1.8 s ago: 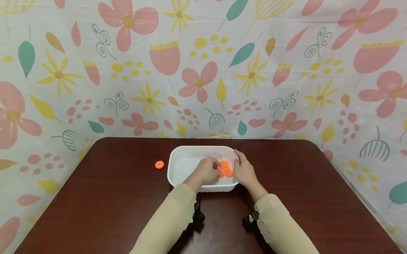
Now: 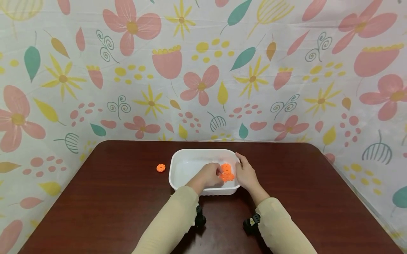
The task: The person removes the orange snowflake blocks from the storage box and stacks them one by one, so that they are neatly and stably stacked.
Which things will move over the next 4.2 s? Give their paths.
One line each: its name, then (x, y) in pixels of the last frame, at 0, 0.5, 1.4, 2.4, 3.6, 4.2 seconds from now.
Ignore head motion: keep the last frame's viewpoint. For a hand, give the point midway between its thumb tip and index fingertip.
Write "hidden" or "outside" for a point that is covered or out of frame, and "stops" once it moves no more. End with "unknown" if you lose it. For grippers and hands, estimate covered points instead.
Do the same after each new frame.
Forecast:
orange snowflake block: (224, 177) (224, 176) (223, 170) (215, 166) (200, 160) (192, 158)
left hand: (228, 179) (228, 179) (227, 172) (219, 167) (205, 160) (196, 156)

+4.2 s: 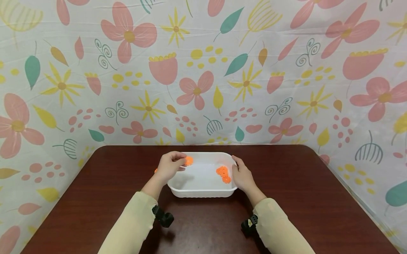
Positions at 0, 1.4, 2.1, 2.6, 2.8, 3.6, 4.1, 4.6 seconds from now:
orange snowflake block: (189, 161) (168, 159) (160, 162) (157, 166) (157, 168) (158, 171) stops
left hand: (193, 158) (170, 156) (163, 159) (159, 164) (159, 165) (159, 168) (160, 168) (160, 164)

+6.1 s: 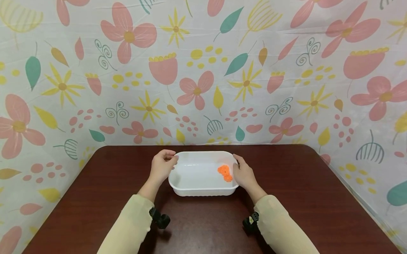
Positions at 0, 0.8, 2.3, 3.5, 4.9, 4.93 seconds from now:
orange snowflake block: (225, 170) (225, 170) (225, 170) (224, 170) (209, 164) (208, 164)
left hand: (183, 155) (203, 159) (230, 172) (227, 171) (213, 163) (213, 163)

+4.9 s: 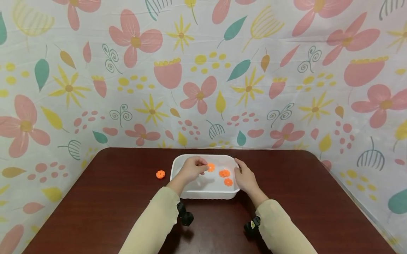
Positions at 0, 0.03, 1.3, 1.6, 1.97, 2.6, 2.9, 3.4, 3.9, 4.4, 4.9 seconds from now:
orange snowflake block: (211, 167) (210, 167) (189, 162) (184, 160) (175, 160) (163, 164) (160, 167) (160, 171) stops
left hand: (215, 166) (214, 166) (192, 161) (187, 159) (179, 159) (167, 162) (163, 165) (163, 168) (163, 170) (162, 170) (164, 165)

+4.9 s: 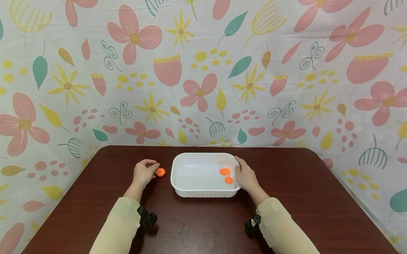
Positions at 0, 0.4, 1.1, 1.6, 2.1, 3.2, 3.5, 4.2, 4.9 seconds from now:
left hand: (164, 163) (173, 159) (191, 157) (207, 161) (222, 167) (234, 179) (235, 180) (233, 181) (232, 177)

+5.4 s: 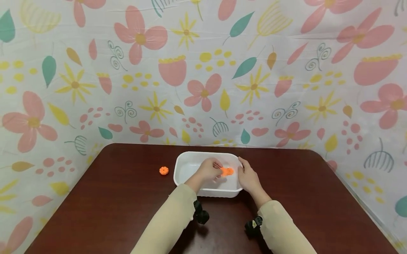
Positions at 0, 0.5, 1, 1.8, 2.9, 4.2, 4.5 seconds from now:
orange snowflake block: (225, 172) (209, 167) (194, 162) (176, 159) (163, 168) hidden hidden
left hand: (229, 170) (215, 164) (199, 161) (180, 158) (167, 165) (180, 154) (189, 153)

